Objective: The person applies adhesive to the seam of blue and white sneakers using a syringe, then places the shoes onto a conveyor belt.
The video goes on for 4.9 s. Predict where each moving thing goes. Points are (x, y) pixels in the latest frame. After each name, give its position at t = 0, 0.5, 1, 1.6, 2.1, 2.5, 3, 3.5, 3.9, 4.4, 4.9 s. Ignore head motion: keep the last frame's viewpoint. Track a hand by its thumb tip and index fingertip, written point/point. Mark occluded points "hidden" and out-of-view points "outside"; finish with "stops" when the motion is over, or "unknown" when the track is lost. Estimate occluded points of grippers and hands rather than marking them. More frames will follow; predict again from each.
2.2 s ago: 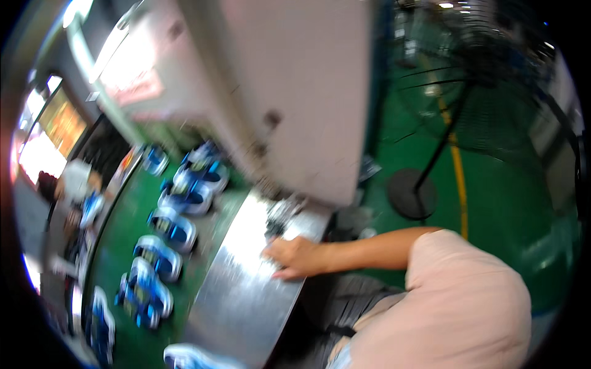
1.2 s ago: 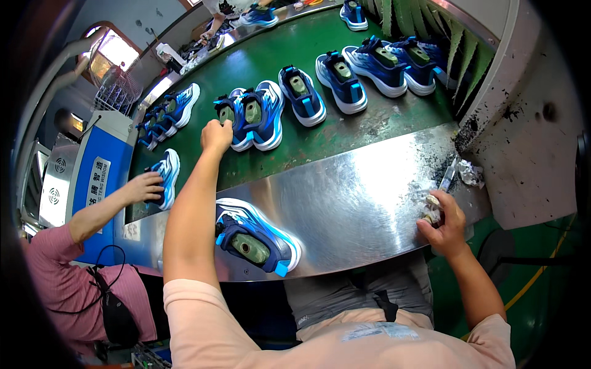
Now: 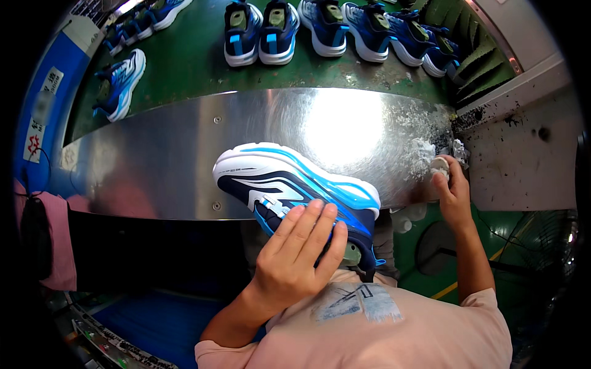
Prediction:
glue syringe with taped grip: (440, 166) (299, 121) (286, 127) (367, 159) (391, 211) (402, 240) (395, 235) (367, 213) (370, 218) (328, 247) (388, 190)
blue and white sneaker: (300, 196) (320, 201) (342, 201) (328, 204) (293, 209) (274, 211) (245, 219) (239, 188) (246, 205) (262, 200) (306, 190)
left hand: (326, 240)/(337, 227) (362, 262)/(367, 247) (381, 272)/(383, 251) (370, 267)/(374, 251) (340, 263)/(346, 249) (307, 257)/(315, 241) (284, 261)/(278, 220) (265, 210)/(287, 150) (275, 178)/(281, 133) (304, 125)/(288, 115) (334, 202)/(353, 166)
right hand: (437, 172)/(438, 158) (377, 5)/(273, 101) (317, 5)/(261, 116) (495, 86)/(350, 140) (503, 208)/(385, 204) (501, 240)/(394, 233) (474, 224)/(389, 227) (433, 221)/(348, 207) (434, 243)/(351, 208) (325, 320)/(324, 237) (425, 181)/(393, 178)

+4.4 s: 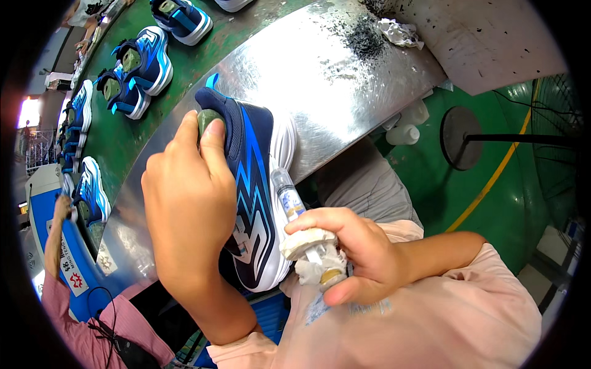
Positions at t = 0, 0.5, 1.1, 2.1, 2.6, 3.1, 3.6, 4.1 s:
glue syringe with taped grip: (301, 226) (366, 111) (295, 180) (370, 182) (310, 178) (300, 193) (358, 25) (196, 140)
blue and white sneaker: (251, 189) (257, 177) (248, 229) (239, 222) (217, 209) (208, 186) (227, 175) (227, 208)
left hand: (214, 118)/(204, 115) (295, 167)/(288, 120) (306, 240)/(304, 252) (235, 256)/(197, 255) (207, 238)/(164, 223) (182, 221)/(149, 173) (203, 205)/(176, 167) (245, 234)/(247, 234)
right hand: (325, 305)/(295, 215) (406, 77)/(360, 96) (300, 19)/(294, 161) (507, 148)/(363, 176) (412, 182)/(316, 169) (370, 293)/(294, 194) (376, 44)/(350, 27) (205, 172)/(184, 128)

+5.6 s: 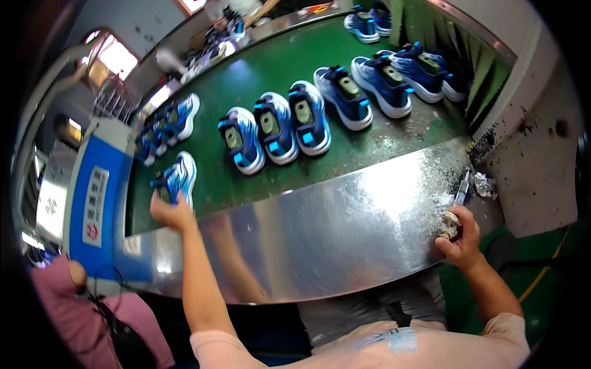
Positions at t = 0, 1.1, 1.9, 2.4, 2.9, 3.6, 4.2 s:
glue syringe with taped grip: (457, 205) (415, 232) (351, 199) (330, 208) (314, 230) (407, 273) (433, 294)
blue and white sneaker: (177, 180) (240, 231) (340, 269) (363, 274) (341, 275) (327, 281) (318, 287)
left hand: (189, 180)/(179, 175) (234, 246)/(225, 211) (383, 310)/(393, 300) (429, 318)/(433, 304) (407, 325)/(410, 312) (369, 328)/(378, 318) (334, 332)/(339, 312)
right hand: (434, 242)/(450, 209) (408, 245)/(412, 219) (415, 92)/(319, 182) (336, 115)/(287, 204) (306, 120)/(298, 212) (505, 243)/(402, 263) (525, 268)/(427, 288)

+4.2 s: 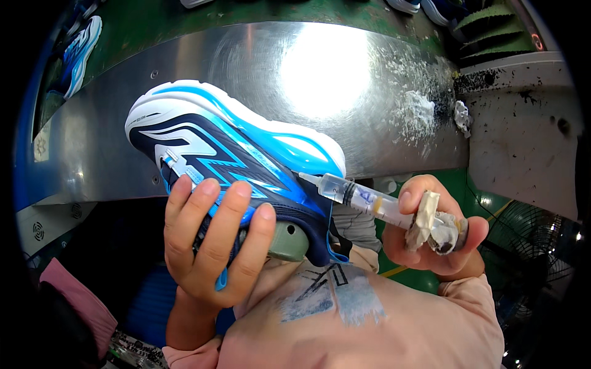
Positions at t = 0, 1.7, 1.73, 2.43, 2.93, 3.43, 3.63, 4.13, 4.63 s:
glue syringe with taped grip: (392, 210) (323, 234) (317, 238) (362, 132) (365, 197) (429, 234) (427, 240) (408, 235) (367, 261)
blue and white sneaker: (238, 166) (256, 172) (256, 171) (270, 169) (263, 214) (260, 219) (251, 219) (216, 194) (214, 184)
left hand: (254, 236)/(263, 207) (272, 122)/(221, 89) (274, 120)/(223, 92) (274, 211)/(307, 163) (283, 265)/(295, 271) (256, 265)/(253, 274) (225, 254)/(216, 264) (179, 234)/(146, 214) (166, 224)/(134, 181)
right hand: (508, 226)/(383, 200) (334, 328)/(313, 220) (324, 332)/(312, 224) (405, 113)/(367, 114) (518, 102)/(366, 181) (561, 232)/(440, 226) (538, 244)/(430, 232) (504, 263)/(399, 224) (440, 334)/(372, 261)

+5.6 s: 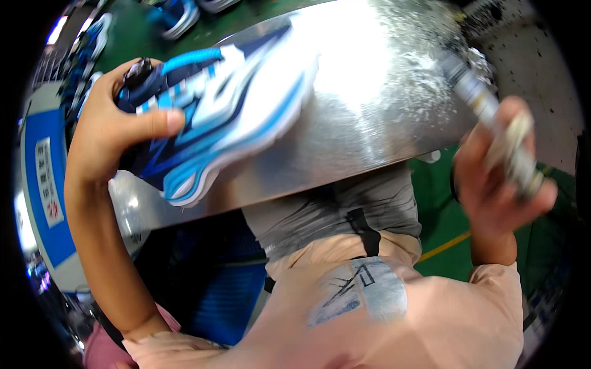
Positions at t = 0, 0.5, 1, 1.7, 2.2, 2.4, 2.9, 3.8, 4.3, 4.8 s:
glue syringe with taped grip: (489, 115) (354, 84) (353, 104) (337, 57) (428, 112) (444, 118) (392, 114) (472, 79) (408, 85) (359, 66)
blue and white sneaker: (222, 106) (251, 142) (262, 141) (229, 133) (260, 78) (256, 76) (254, 81) (233, 134) (151, 20) (143, 23)
left hand: (183, 119)/(172, 77) (219, 154)/(186, 128) (234, 132)/(197, 120) (165, 94)/(163, 98) (167, 108)/(151, 116) (159, 113)/(145, 118) (165, 121)/(142, 120) (204, 176)/(197, 154) (153, 35)/(128, 38) (104, 128)/(83, 139)
right hand: (541, 205)/(483, 100) (325, 128)/(348, 54) (330, 172)/(352, 66) (298, 113)/(328, 17) (418, 139)/(422, 90) (512, 159)/(428, 98) (485, 84)/(382, 93) (516, 122)/(462, 67) (385, 108)/(398, 77) (337, 84)/(352, 56)

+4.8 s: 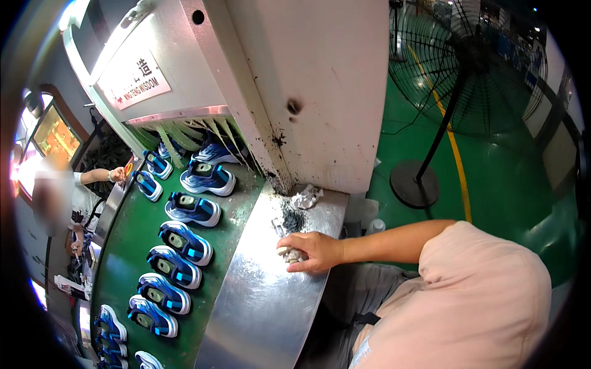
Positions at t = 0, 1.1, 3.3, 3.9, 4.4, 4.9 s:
glue syringe with taped grip: (288, 247) (233, 248) (212, 284) (231, 268) (222, 269) (247, 260)
right hand: (290, 270)/(279, 246) (228, 272)/(221, 248) (213, 304)/(203, 281) (234, 288)/(224, 268) (225, 287)/(215, 267) (254, 270)/(243, 256)

